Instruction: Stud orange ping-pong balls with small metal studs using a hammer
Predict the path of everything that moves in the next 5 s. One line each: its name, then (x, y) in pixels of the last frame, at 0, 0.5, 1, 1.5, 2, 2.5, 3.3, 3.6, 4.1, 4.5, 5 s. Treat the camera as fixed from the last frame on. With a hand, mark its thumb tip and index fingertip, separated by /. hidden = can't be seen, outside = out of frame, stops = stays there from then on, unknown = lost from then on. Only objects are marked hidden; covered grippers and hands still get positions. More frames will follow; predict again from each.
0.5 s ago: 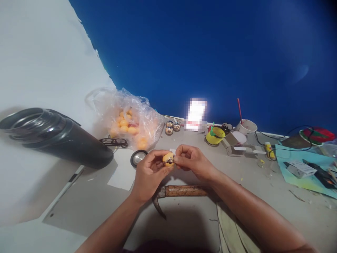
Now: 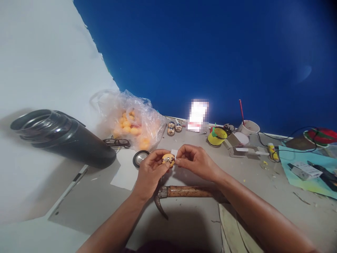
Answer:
orange ping-pong ball with metal studs: (168, 160) (171, 164) (163, 155) (152, 151) (160, 154) (159, 153) (158, 152) (159, 153) (164, 155) (163, 155) (167, 158)
claw hammer with wooden handle: (185, 192) (185, 192) (188, 192) (190, 180) (198, 148) (195, 174) (186, 192) stops
small metal stud: hidden hidden hidden hidden hidden hidden hidden hidden hidden (179, 153) (173, 160)
left hand: (173, 162)/(170, 155) (177, 168)/(175, 157) (168, 161)/(165, 149) (160, 156)/(154, 144) (168, 160)/(164, 147) (166, 157)/(160, 145) (164, 157)/(159, 145) (165, 158)/(160, 146) (167, 161)/(164, 148) (169, 161)/(166, 148) (169, 162)/(170, 151)
right hand: (174, 161)/(178, 162) (172, 160)/(180, 169) (173, 201)/(176, 187) (182, 184)/(179, 188) (185, 157)/(177, 150) (189, 175)/(185, 176) (179, 166)/(181, 168) (183, 156)/(185, 158) (185, 153)/(185, 155) (178, 153)/(181, 154) (172, 163)/(174, 161)

